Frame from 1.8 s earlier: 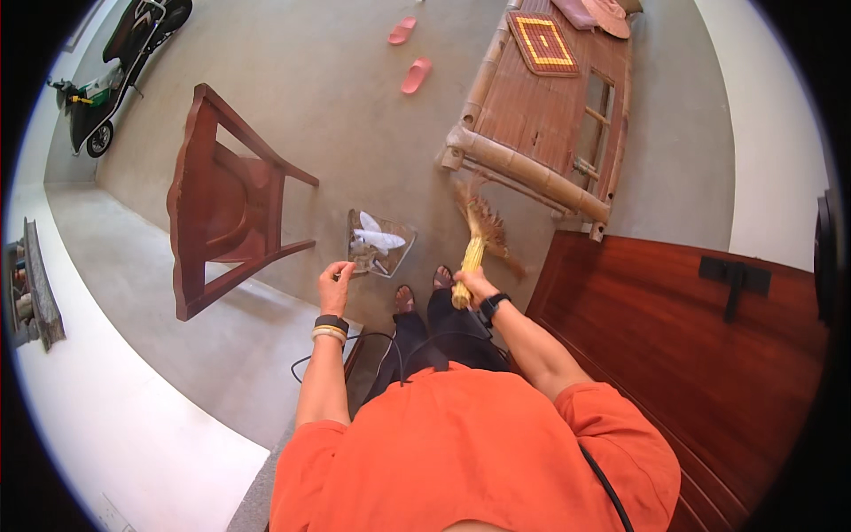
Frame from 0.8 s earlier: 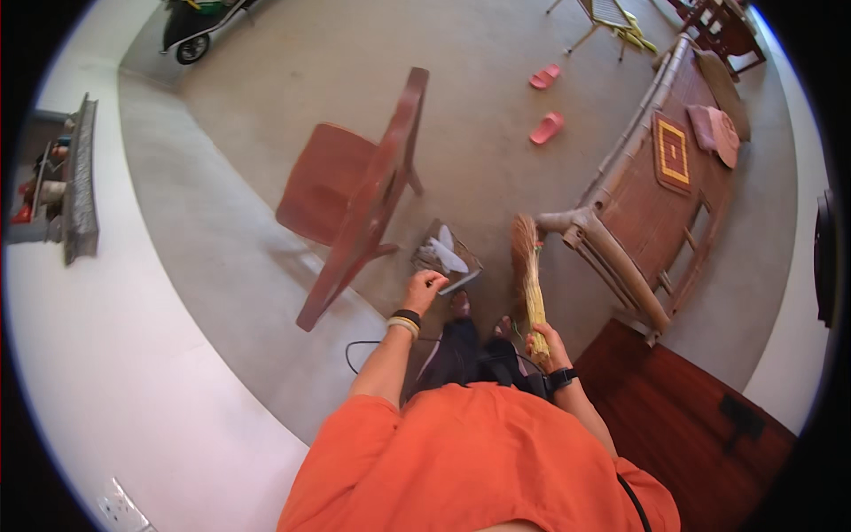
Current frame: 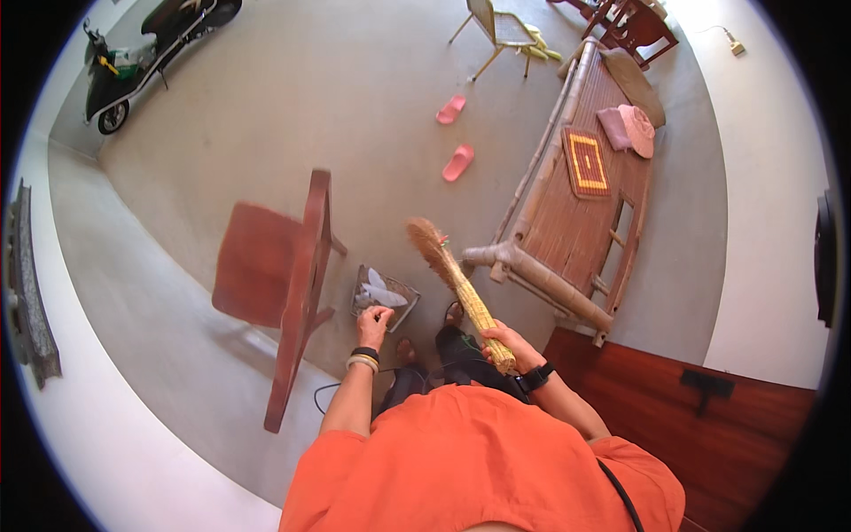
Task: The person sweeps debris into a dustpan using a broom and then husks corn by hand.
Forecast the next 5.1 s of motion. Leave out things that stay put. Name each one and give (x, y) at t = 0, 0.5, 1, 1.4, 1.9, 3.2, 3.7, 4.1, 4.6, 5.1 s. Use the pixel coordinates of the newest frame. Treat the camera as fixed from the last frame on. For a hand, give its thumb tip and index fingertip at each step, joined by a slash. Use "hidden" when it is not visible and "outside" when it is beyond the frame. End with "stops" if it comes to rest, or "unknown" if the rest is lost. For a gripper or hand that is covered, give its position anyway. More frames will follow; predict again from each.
straw broom: (452, 277) (467, 155) (445, 90) (445, 64) (463, 50) (384, 21) outside outside outside outside
long-handled metal dustpan: (384, 298) (405, 216) (385, 147) (364, 119) (369, 88) (360, 89) (352, 71) (367, 29) (410, 9) (428, 7)
left hand: (390, 308)/(387, 309) (398, 192)/(394, 195) (372, 97)/(371, 103) (364, 57)/(363, 63) (366, 34)/(365, 39) (356, 38)/(355, 43) (347, 16)/(345, 19) outside outside outside
right hand: (483, 328)/(481, 324) (515, 190)/(510, 189) (485, 94)/(481, 98) (466, 61)/(465, 65) (464, 43)/(466, 46) (402, 7)/(402, 14) outside outside outside outside

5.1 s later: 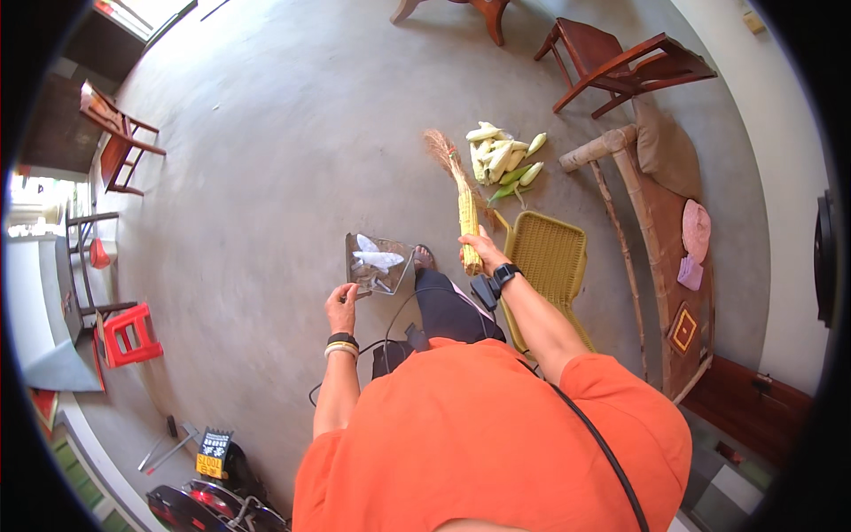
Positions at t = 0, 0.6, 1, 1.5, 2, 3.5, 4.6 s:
straw broom: (464, 197) (402, 167) (420, 142) (418, 120) (423, 82) (424, 128) (424, 128)
long-handled metal dustpan: (378, 263) (354, 217) (359, 192) stops
long green husk leaf: (492, 201) (492, 201) (492, 201) (492, 201) (492, 201) (498, 218) (481, 213)
left hand: (355, 282)/(353, 283) (333, 206)/(332, 208) (343, 181)/(341, 181) (399, 159)/(392, 149) (463, 162)/(461, 166) (436, 154)/(434, 154) (444, 139)/(441, 136)
right hand: (459, 235)/(467, 224) (412, 194)/(419, 186) (411, 161)/(426, 160) (427, 100)/(427, 107) (437, 98)/(451, 89) (510, 204)/(517, 212) (505, 197)/(506, 203)

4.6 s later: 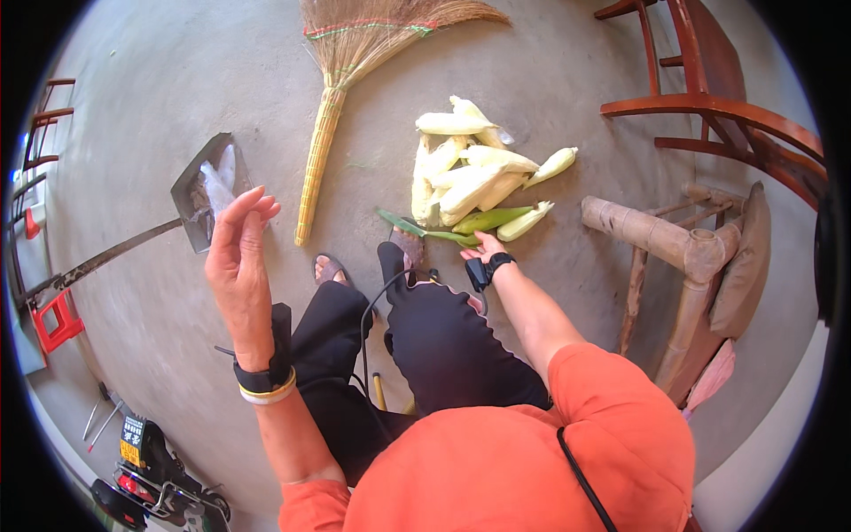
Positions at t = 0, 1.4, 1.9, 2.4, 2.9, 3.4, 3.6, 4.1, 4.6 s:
long green husk leaf: (432, 233) (203, 209) stops
ear of corn: (492, 219) (492, 219) (509, 215) (498, 220) (494, 218) (193, 232) (144, 281) (145, 267) (128, 274)
left hand: (254, 210)/(260, 187) (186, 209)/(187, 191) (435, 155)/(444, 144) (462, 179)/(467, 171) (440, 176)/(445, 166) (253, 166)/(251, 144) (208, 194)/(209, 177) (202, 203)/(207, 195) (190, 194)/(201, 186)
right hand: (473, 227)/(475, 233) (294, 170)/(296, 166) (477, 205)/(474, 206) (473, 218)/(474, 224) (473, 217)/(486, 219) (300, 210)/(302, 158) (253, 252)/(250, 194) (260, 245)/(248, 196) (247, 247)/(239, 197)

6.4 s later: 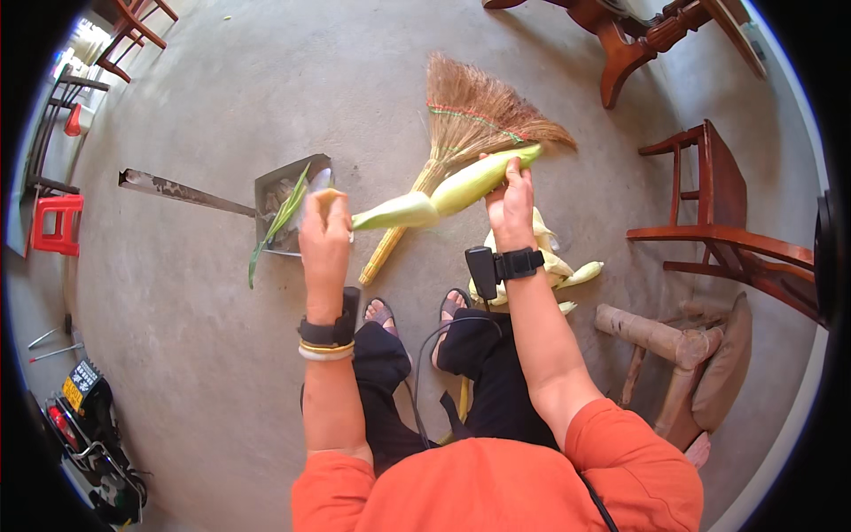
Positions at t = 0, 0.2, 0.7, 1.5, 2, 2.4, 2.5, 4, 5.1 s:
ear of corn: (479, 181) (445, 192) (420, 190) (392, 209) (303, 238) (301, 232) (322, 224) (360, 238) (246, 242)
bunch of green outer husks: hidden hidden hidden hidden (376, 263) (387, 261) (405, 268) (414, 330) (463, 211)
left hand: (342, 200)/(346, 196) (387, 211)/(359, 182) (432, 224)/(398, 191) (382, 189)/(387, 183) (247, 214)/(264, 209) (248, 195)/(270, 200) (279, 182)/(303, 190) (395, 230)/(383, 230) (225, 210)/(230, 198)
right hand: (517, 154)/(509, 148) (462, 154)/(452, 147) (447, 162)/(437, 164) (416, 181)/(406, 178) (415, 207)/(411, 213) (451, 181)/(444, 183) (433, 179)/(434, 158) (368, 294)/(365, 279) (465, 187)/(476, 185)

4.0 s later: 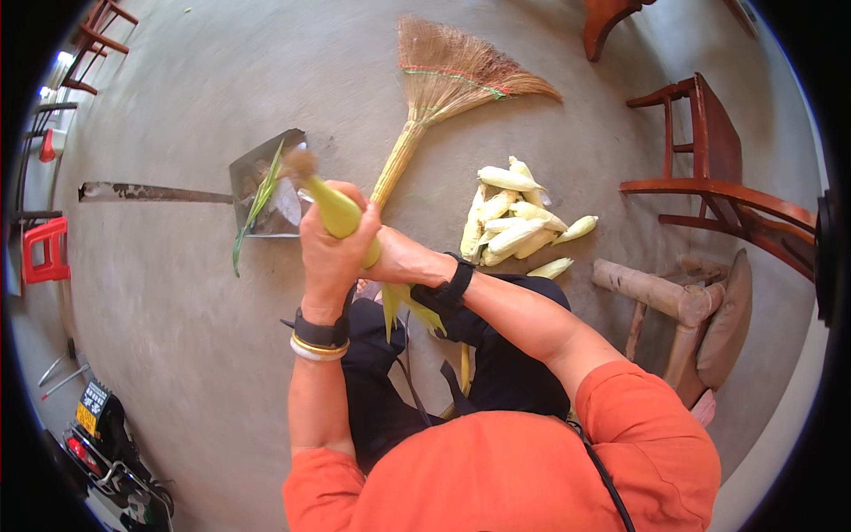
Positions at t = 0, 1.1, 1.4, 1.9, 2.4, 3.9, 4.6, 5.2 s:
ear of corn: (338, 213) (218, 235) (227, 229) (330, 167) (341, 167) (413, 143) (393, 154) (375, 167)
bunch of green outer husks: (406, 303) (445, 174) (217, 154) (214, 139) stops
bunch of pale inner husks: hidden hidden hidden hidden hidden (358, 159) (359, 222) (352, 223)
left hand: (371, 201)/(359, 202) (192, 205)/(198, 191) (192, 202)/(205, 184) (292, 156)/(304, 144) (308, 159)/(316, 159) (352, 152)/(358, 153) (358, 152)/(358, 142) (342, 154)/(347, 151)
right hand: (354, 270)/(350, 255) (447, 148)/(459, 145) (323, 169)/(330, 154) (359, 187)/(354, 175) (365, 193)/(367, 169) (422, 115)/(395, 129) (407, 132)/(393, 132) (396, 142)/(375, 157)

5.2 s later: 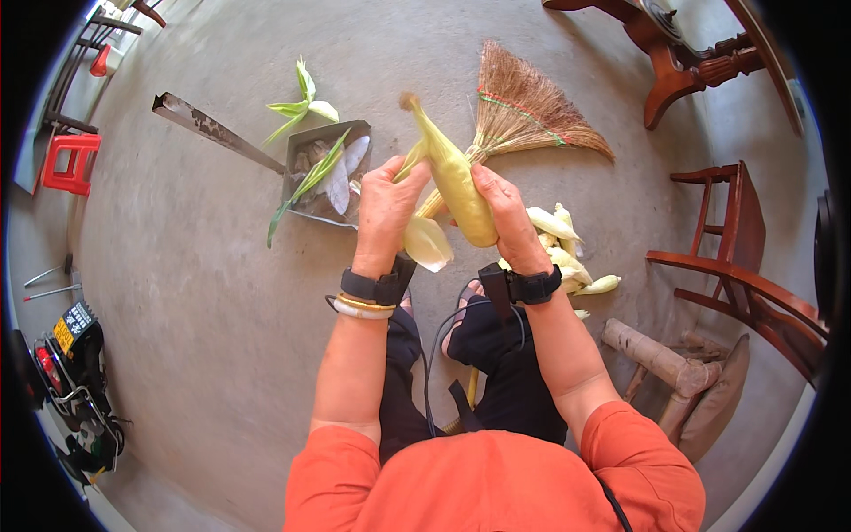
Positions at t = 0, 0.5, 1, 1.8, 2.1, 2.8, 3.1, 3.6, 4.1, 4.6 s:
ear of corn: (455, 180) (495, 165) (507, 156) (468, 182) (470, 179) (461, 170) (458, 171) (464, 186) (463, 187) (568, 166)
bunch of pale inner husks: (420, 226) (428, 227) (417, 221) (425, 225) (428, 226) (431, 212) (429, 220) (436, 229) (441, 227) (393, 206)
left hand: (430, 159)/(431, 157) (413, 155)/(425, 153) (403, 137)/(414, 138) (428, 152)/(431, 151) (423, 154)/(427, 154) (417, 148)/(420, 147) (427, 145)/(424, 152) (417, 150)/(423, 160) (435, 147)/(444, 155) (358, 145)/(359, 145)
right hand: (482, 163)/(456, 170) (499, 148)/(488, 149) (539, 143)/(499, 138) (495, 160)/(452, 176) (501, 156)/(450, 169) (471, 166)/(458, 154) (467, 176)/(467, 153) (482, 170)/(451, 168) (478, 166)/(469, 158) (595, 153)/(572, 143)

